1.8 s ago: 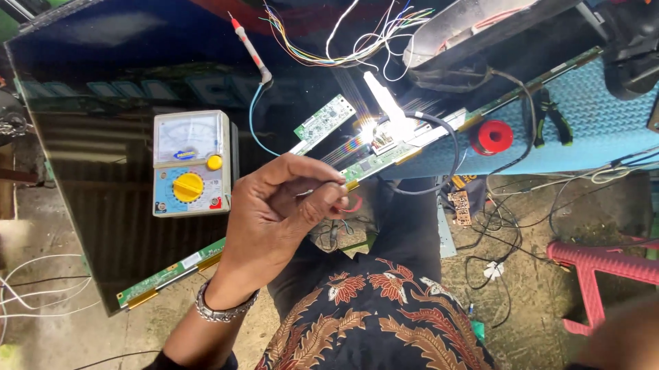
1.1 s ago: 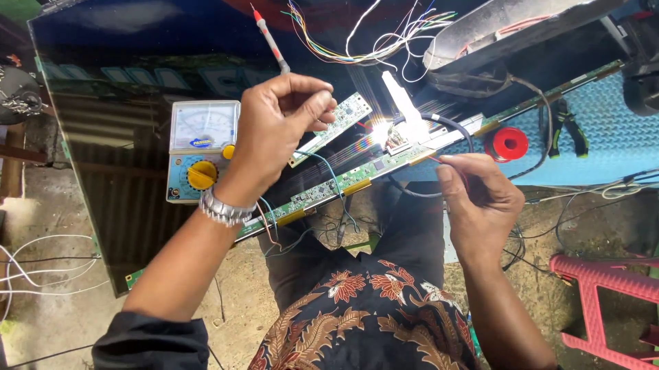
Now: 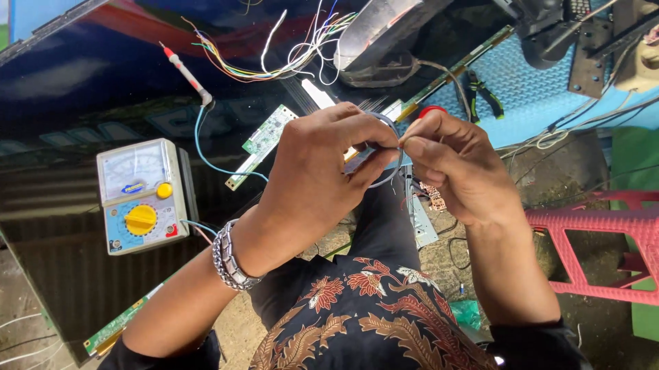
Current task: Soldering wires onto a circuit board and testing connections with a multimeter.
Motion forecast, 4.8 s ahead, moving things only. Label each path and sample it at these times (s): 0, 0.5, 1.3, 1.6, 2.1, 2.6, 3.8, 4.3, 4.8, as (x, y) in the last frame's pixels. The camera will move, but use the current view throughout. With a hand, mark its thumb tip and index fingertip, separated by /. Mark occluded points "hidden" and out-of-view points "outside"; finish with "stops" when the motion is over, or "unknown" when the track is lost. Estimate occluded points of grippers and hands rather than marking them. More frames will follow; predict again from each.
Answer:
thin red wire: (399, 154) (328, 98) (262, 85) (253, 100) (274, 103) (342, 222) (375, 224) (371, 190) (376, 188)
black and green cutting pliers: (481, 94) (481, 94) (481, 94) (481, 94) (481, 94) (481, 94) (430, 205) (400, 215) (401, 211)
left hand: (398, 152)/(395, 151) (305, 86)/(305, 84) (208, 78)/(211, 72) (203, 82)/(204, 77) (221, 71)/(217, 68) (335, 191)/(329, 195) (368, 180)/(366, 176) (377, 189)/(367, 177) (382, 188)/(377, 180)
right hand: (412, 146)/(411, 148) (348, 120)/(343, 126) (301, 132)/(292, 136) (313, 149)/(300, 151) (336, 155)/(322, 156) (407, 155)/(398, 139) (434, 220)/(401, 209) (390, 222)/(376, 235) (390, 216)/(388, 243)

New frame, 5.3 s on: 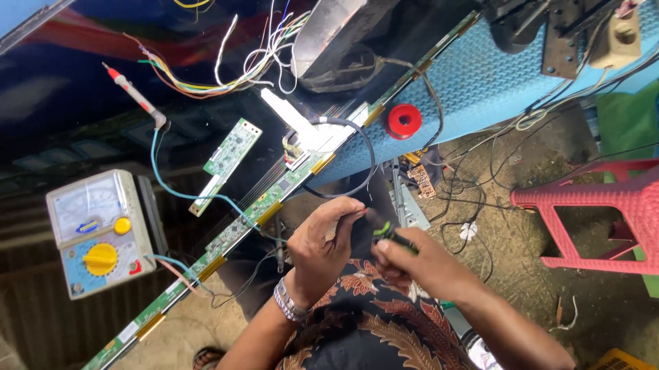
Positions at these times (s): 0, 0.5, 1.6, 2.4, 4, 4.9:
thin red wire: (362, 214) (359, 206) (369, 233) (353, 232) hidden (342, 218)
black and green cutting pliers: (387, 233) (381, 227) (482, 75) stops
left hand: (362, 206)/(362, 204) (357, 204)/(359, 201) (357, 175)/(347, 164) (354, 194)/(349, 181) (379, 224)/(385, 217) (343, 219)/(336, 214)
right hand: (376, 240)/(385, 265) (366, 233)/(358, 250) (389, 152)/(391, 123) outside unknown

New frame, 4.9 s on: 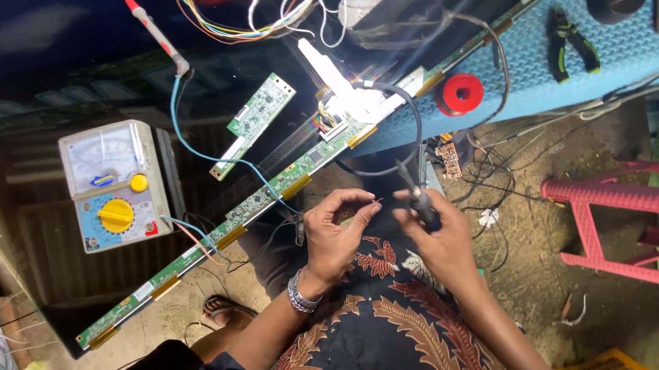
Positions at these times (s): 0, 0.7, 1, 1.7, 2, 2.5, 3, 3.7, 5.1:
thin red wire: (377, 201) (374, 210) (362, 195) (353, 193) (353, 193) (353, 192) (354, 192) (357, 193) (406, 193)
blue-handled soldering iron: (422, 206) (427, 201) (414, 221) (405, 219) (404, 218) (404, 218) (404, 218) (411, 219) (428, 193)
left hand: (378, 203)/(371, 196) (373, 210)/(374, 207) (361, 198)/(360, 195) (352, 194)/(348, 191) (352, 194)/(349, 192) (354, 194)/(349, 192) (354, 194)/(349, 192) (358, 196)/(354, 194) (402, 197)/(403, 194)
right hand: (396, 213)/(400, 198) (410, 211)/(406, 205) (418, 231)/(421, 213) (405, 227)/(411, 215) (404, 227)/(410, 216) (405, 226)/(411, 216) (404, 227)/(410, 215) (410, 229)/(413, 213) (408, 182)/(413, 178)

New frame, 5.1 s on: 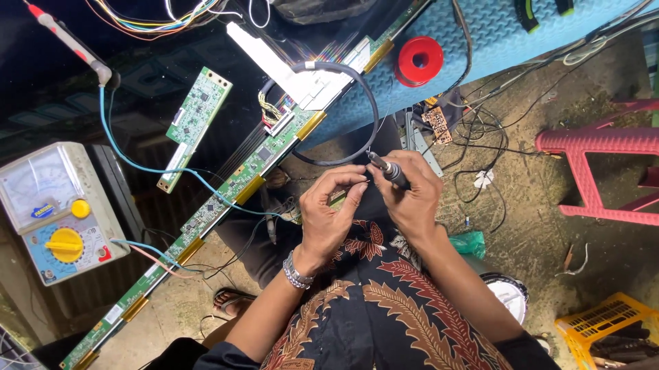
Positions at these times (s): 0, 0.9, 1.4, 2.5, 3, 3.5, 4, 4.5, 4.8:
thin red wire: (368, 179) (387, 169) (387, 169) (387, 170) (388, 171) (387, 171) (383, 168) (326, 231) (223, 145)
blue-handled soldering iron: (394, 174) (436, 206) (431, 205) (430, 206) (432, 207) (427, 207) (522, 205) (457, 173) (457, 155)
left hand: (364, 183)/(364, 180) (385, 175)/(384, 172) (385, 174)/(384, 171) (385, 173)/(385, 171) (385, 172)/(384, 171) (384, 173)/(384, 172) (377, 177)/(377, 172) (331, 234)/(323, 222) (47, 157)/(32, 169)
right hand: (373, 164)/(377, 160) (438, 218)/(445, 202) (432, 216)/(438, 200) (432, 217)/(436, 202) (434, 217)/(440, 203) (430, 217)/(435, 202) (522, 212)/(526, 203) (459, 190)/(464, 171) (459, 180)/(476, 172)

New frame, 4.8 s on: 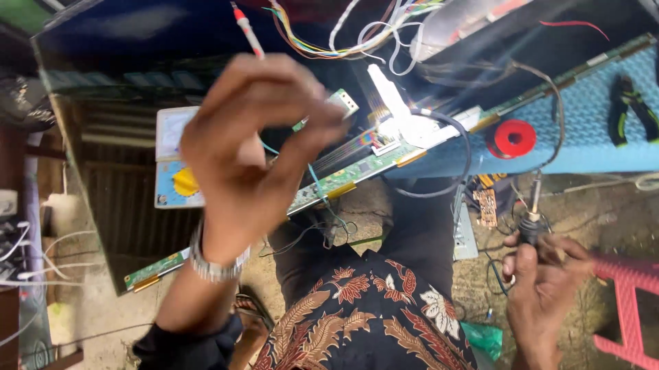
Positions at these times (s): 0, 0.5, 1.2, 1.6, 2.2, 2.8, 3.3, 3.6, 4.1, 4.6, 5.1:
thin red wire: (373, 147) (301, 38) (283, 73) (283, 73) (283, 73) (283, 73) (283, 73) (283, 73) (283, 73) (283, 73) (273, 57)
blue-handled soldering iron: (531, 226) (540, 234) (582, 151) (542, 145) (550, 251) (382, 214) (383, 172) (386, 98) (362, 85) (377, 89) (433, 139)
small green circuit board: (338, 105) (338, 105) (329, 135) (321, 138) stops
red solder spool: (513, 139) (513, 139) (513, 139) (519, 144) (497, 244) (308, 207) (280, 93) (318, 61) (312, 58) (301, 56) (301, 56)
left hand: (337, 112)/(335, 115) (311, 95)/(310, 89) (319, 148)/(321, 125) (306, 135)/(310, 130) (402, 259)/(427, 189) (307, 210)/(311, 181) (301, 106)/(285, 69) (338, 78)/(314, 47) (331, 78)/(305, 41) (318, 120)/(312, 111) (297, 123)/(301, 116)
right hand: (527, 249)/(546, 246) (553, 266)/(549, 256) (498, 162)/(586, 146) (491, 140)/(572, 126) (552, 248)/(560, 225) (341, 264)/(380, 232) (357, 190)/(374, 176) (362, 124)/(371, 111) (343, 113)/(349, 96) (357, 126)/(371, 96) (430, 164)/(445, 130)

